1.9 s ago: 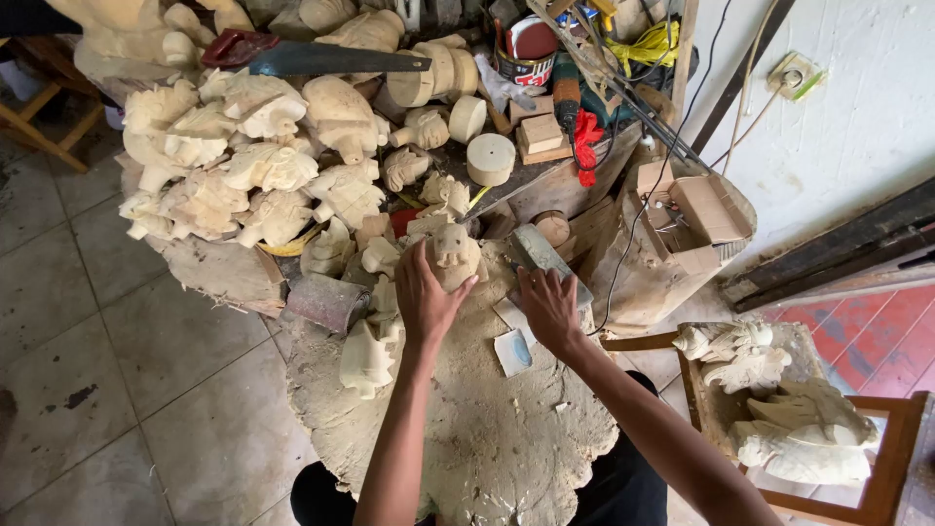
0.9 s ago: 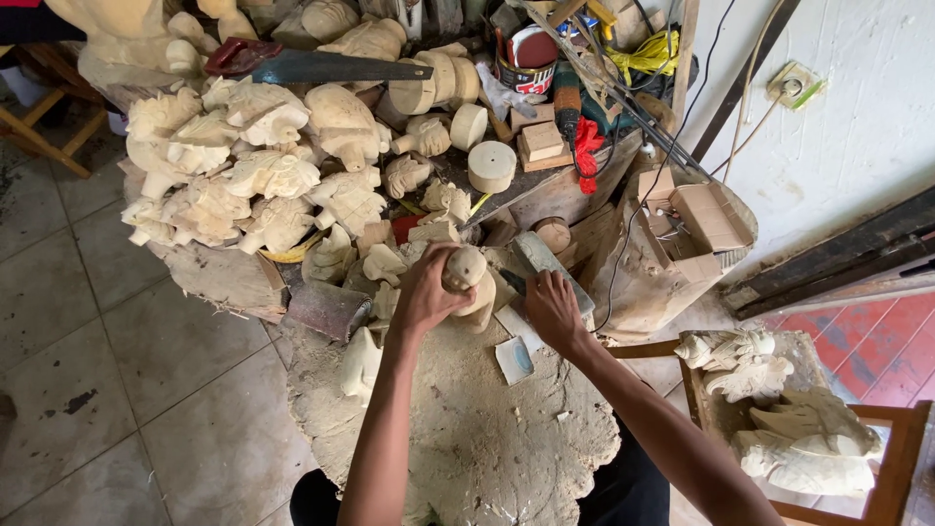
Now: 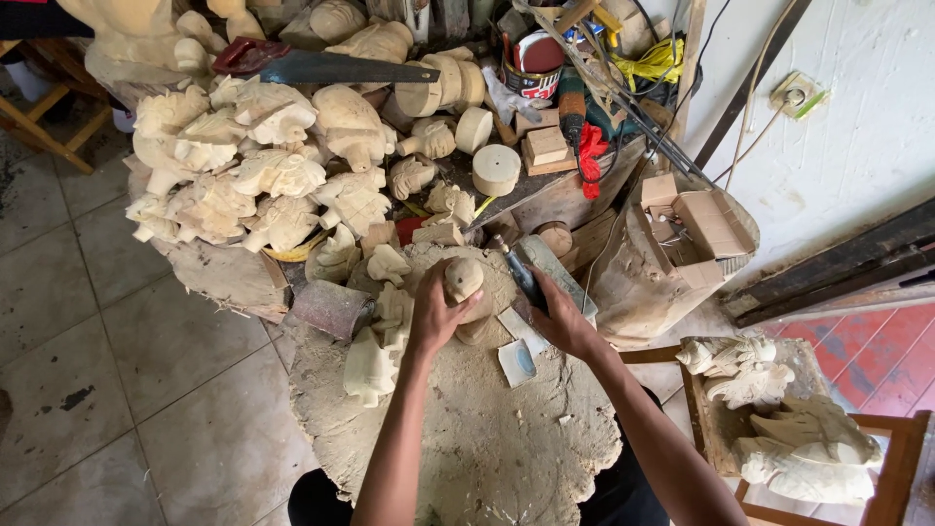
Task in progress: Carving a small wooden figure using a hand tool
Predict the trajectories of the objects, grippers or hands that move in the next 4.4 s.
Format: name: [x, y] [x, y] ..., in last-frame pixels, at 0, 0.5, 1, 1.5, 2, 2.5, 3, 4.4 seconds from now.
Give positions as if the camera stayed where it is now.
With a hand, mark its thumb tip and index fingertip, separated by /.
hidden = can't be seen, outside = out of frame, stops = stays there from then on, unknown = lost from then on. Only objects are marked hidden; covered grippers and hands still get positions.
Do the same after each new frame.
left hand: [478, 296]/[454, 267] [480, 309]/[462, 270] [490, 294]/[463, 269] [480, 293]/[469, 241] [493, 298]/[472, 255] stops
right hand: [535, 312]/[529, 268] [538, 320]/[530, 266] [534, 313]/[524, 264] [517, 310]/[525, 269] [523, 294]/[525, 272] stops

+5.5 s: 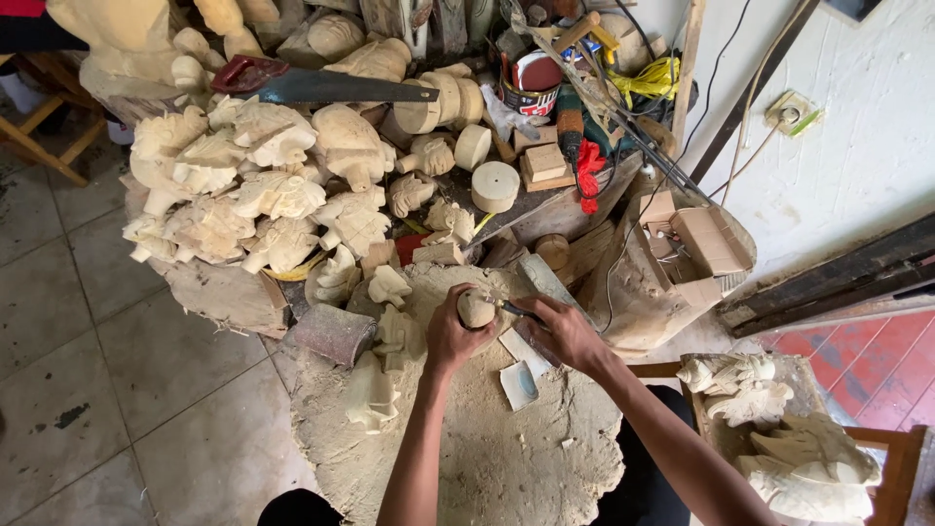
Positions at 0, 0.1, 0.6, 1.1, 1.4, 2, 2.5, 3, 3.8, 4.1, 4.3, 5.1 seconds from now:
dark corded rotary carving tool: [522, 311] [524, 313] [521, 316] [523, 311] [523, 307] [517, 305] [509, 294] [510, 287] [518, 298] [520, 308] [521, 312] [523, 320]
right hand: [528, 318]/[513, 304] [528, 320]/[516, 306] [529, 325]/[514, 312] [529, 321]/[513, 306] [528, 319]/[514, 306] [517, 310]/[499, 298] [509, 297]/[492, 288] [510, 296]/[494, 283] [516, 304]/[498, 292] [517, 315]/[499, 300] [518, 317]/[501, 302] [518, 329]/[506, 309]

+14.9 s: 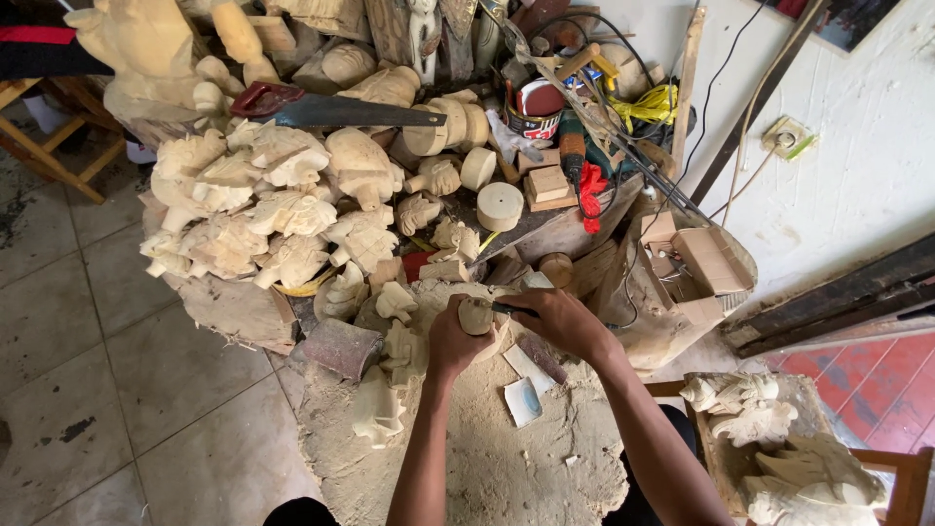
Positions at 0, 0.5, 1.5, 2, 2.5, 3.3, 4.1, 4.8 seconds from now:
dark corded rotary carving tool: [517, 310] [512, 305] [503, 303] [502, 304] [511, 316] [518, 330] stops
right hand: [508, 315]/[493, 300] [504, 310]/[488, 296] [496, 312]/[477, 304] [497, 313]/[476, 306] [509, 323]/[493, 309] [516, 339]/[504, 320] stops

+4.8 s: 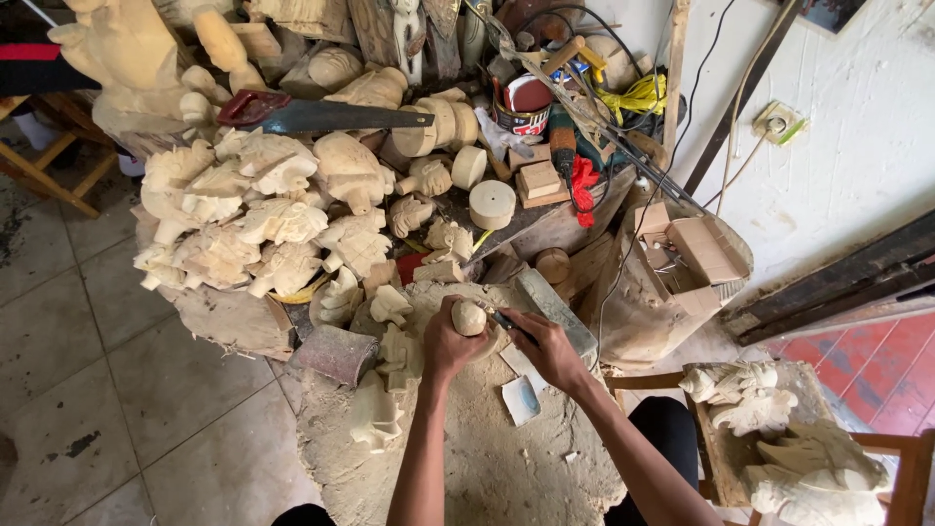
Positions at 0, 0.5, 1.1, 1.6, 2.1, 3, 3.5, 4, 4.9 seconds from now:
dark corded rotary carving tool: [516, 329] [515, 320] [526, 309] [514, 317] [511, 327] [510, 332] stops
left hand: [489, 329]/[467, 303] [490, 329]/[467, 303] [505, 330]/[468, 303] [493, 322]/[455, 293] stops
right hand: [510, 336]/[499, 314] [512, 324]/[501, 306] [520, 314]/[511, 293] [510, 323]/[500, 308] [510, 335]/[502, 313] [506, 340]/[498, 319] [505, 339]/[497, 318] stops

